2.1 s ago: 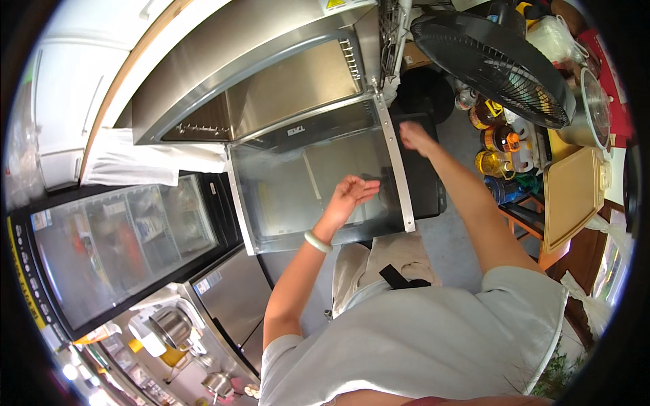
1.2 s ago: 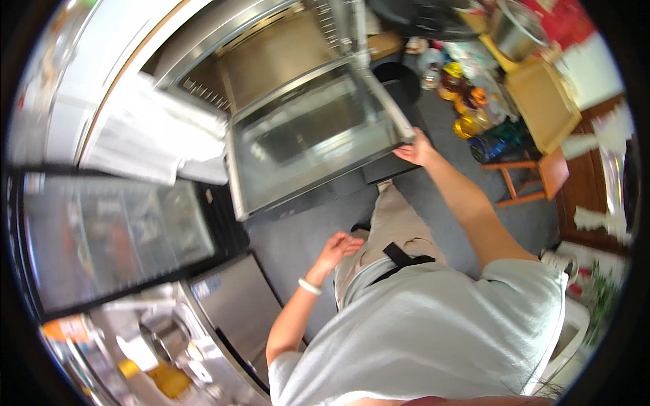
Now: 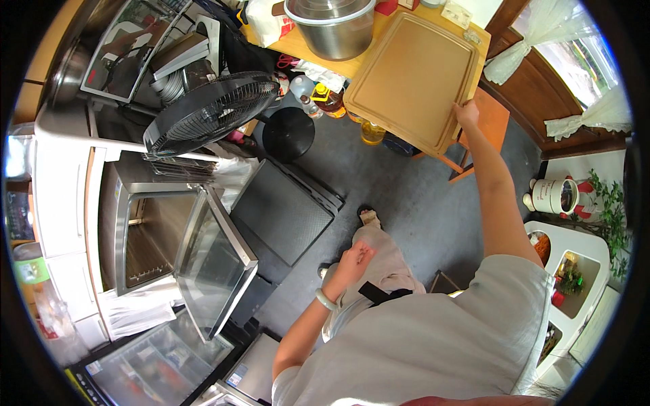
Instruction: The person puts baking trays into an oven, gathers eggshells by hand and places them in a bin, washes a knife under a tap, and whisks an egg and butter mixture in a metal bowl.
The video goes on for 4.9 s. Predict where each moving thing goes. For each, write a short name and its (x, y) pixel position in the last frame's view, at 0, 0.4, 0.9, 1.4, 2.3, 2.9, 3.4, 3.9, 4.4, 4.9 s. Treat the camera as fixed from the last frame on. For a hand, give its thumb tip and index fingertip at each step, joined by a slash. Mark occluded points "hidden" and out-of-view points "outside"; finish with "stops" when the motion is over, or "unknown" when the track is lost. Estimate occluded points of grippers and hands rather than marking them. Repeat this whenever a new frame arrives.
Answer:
gold baking tray: (412, 81) (417, 80) (429, 91) (339, 270) (177, 292) (169, 272) (169, 270) (169, 265) (163, 242) (148, 224)
left hand: (371, 252)/(368, 252) (369, 249)/(365, 251) (360, 264)/(359, 263) (331, 315)/(332, 315) (271, 367)/(272, 367) (239, 357)/(242, 357) (236, 355)/(239, 355) (235, 353)/(239, 352) (234, 351)/(238, 351) (242, 359)/(244, 358)
right hand: (453, 104)/(466, 105) (453, 99)/(460, 101) (474, 107)/(470, 101) (402, 297)/(391, 277) (194, 317)/(190, 308) (187, 297)/(186, 287) (187, 293)/(185, 283) (189, 288)/(188, 277) (176, 263)/(177, 254) (162, 254)/(165, 244)

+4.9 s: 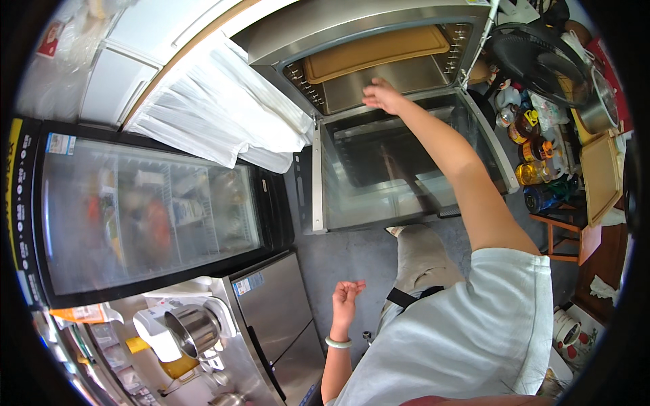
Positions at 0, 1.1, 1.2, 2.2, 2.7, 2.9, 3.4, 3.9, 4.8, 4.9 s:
gold baking tray: (601, 178) (599, 179) (597, 176) (596, 184) (595, 181) (592, 181) (593, 181) (602, 189) (533, 232) (505, 221)
left hand: (353, 284)/(356, 286) (527, 249)/(525, 252) (537, 244)/(535, 246) (552, 237)/(551, 238) (533, 254)/(532, 256) (534, 255)/(533, 256) (543, 247)/(543, 247) (539, 248)/(538, 249) (408, 281)/(406, 281) (397, 267)/(394, 268)
right hand: (367, 87)/(369, 83) (595, 225)/(594, 227) (596, 221)/(595, 224) (602, 211)/(601, 213) (600, 210)/(602, 213) (598, 210)/(599, 215) (597, 208)/(598, 211) (615, 216)/(612, 212) (566, 272)/(564, 258) (543, 252)/(539, 241)

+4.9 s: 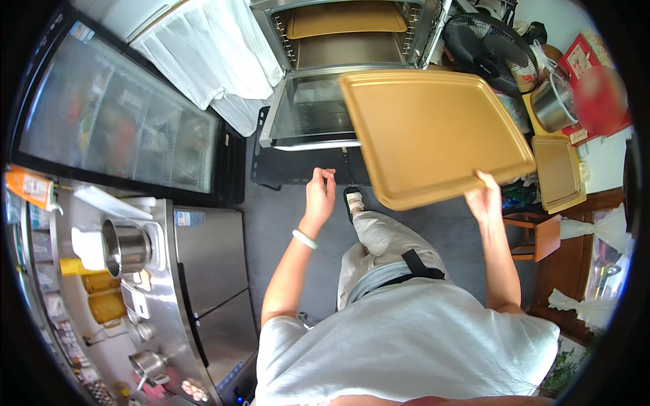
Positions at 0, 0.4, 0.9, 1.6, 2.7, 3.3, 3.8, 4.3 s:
glass oven door: (320, 109) (356, 163) (357, 155) (354, 151) (353, 129) (352, 127) (354, 125) (356, 111)
gold baking tray: (435, 135) (364, 86) (354, 72) (352, 65) (346, 50) (347, 42) stops
left hand: (330, 176)/(327, 178) (293, 145)/(291, 145) (296, 147)/(296, 145) (301, 159)/(300, 156) (302, 158)/(300, 155) (299, 160)/(298, 158) (297, 154)/(296, 153) (293, 134)/(292, 133)
right hand: (481, 171)/(476, 163) (380, 119)/(380, 116) (362, 106)/(363, 104) (357, 99)/(359, 96) (351, 59)/(351, 63) (333, 78)/(325, 84) (363, 168)/(356, 163) (366, 147)/(357, 143)

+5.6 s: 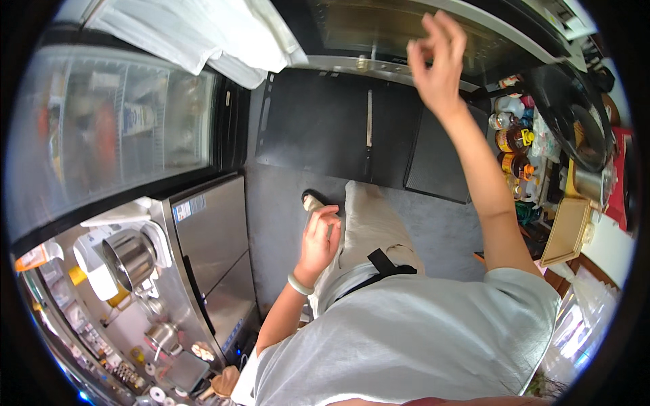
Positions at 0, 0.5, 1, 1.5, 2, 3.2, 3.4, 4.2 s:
glass oven door: (406, 36) (390, 30) (390, 30) (390, 30) (390, 30) (390, 30) (390, 30) hidden
long black-handled knife: (369, 132) (377, 126) (377, 141) (272, 328) (228, 331) (175, 284) stops
left hand: (337, 223)/(335, 221) (308, 243)/(312, 243) (315, 279)/(317, 278) (310, 332)/(311, 330) (270, 342)/(271, 340) (206, 310)/(208, 308) (202, 305)/(204, 303) (207, 311)/(209, 310)
right hand: (413, 43)/(424, 20) (367, 160)/(376, 160) (373, 170)/(376, 170) (320, 321)/(315, 316) (257, 316)/(251, 312) (132, 220)/(133, 218) (102, 213)/(106, 209) (114, 174)/(120, 175)

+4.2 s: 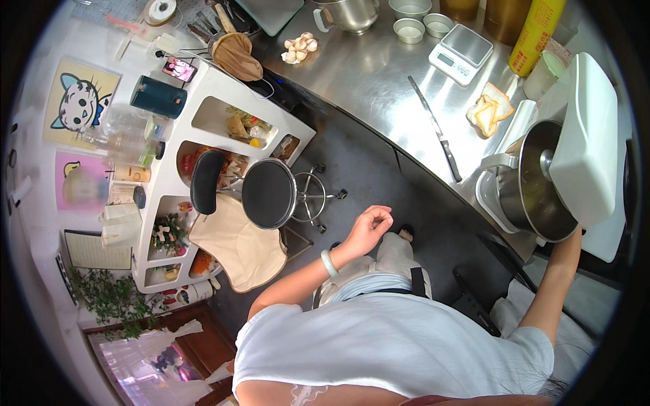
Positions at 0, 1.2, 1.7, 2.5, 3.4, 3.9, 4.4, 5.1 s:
left hand: (390, 220)/(389, 222) (326, 125)/(327, 126) (290, 66)/(291, 68) (294, 48)/(295, 48) (294, 48)/(293, 47) (287, 54)/(286, 40) (296, 59)/(288, 43) (301, 46)/(294, 39)
right hand: (585, 196)/(577, 189) (484, 237)/(481, 234) (380, 141)/(382, 142) (355, 110)/(358, 112) (356, 110)/(357, 109) (330, 94)/(337, 84) (308, 43)/(317, 34) (303, 43)/(307, 38)

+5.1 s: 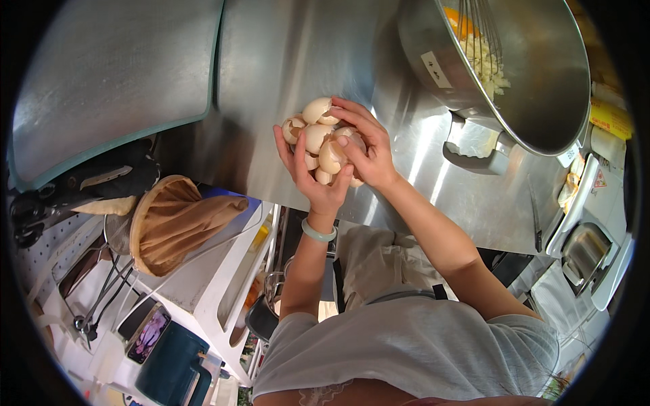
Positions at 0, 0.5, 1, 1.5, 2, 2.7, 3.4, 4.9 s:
pile of eggshells: (323, 140) (326, 143) (329, 143) (370, 158) (433, 241) (386, 377) (374, 393) (277, 352)
left hand: (353, 165)/(300, 130) (352, 171)/(295, 134) (356, 175)/(299, 136) (400, 197)/(346, 151) (459, 265)/(414, 241) (402, 383)/(374, 380) (375, 396)/(374, 395) (275, 355)/(276, 354)
right hand: (339, 141)/(334, 114) (338, 149)/(330, 119) (343, 151)/(340, 120) (390, 169)/(388, 134) (452, 243)/(448, 216) (391, 376)/(379, 376) (372, 394)/(367, 393) (273, 352)/(272, 350)

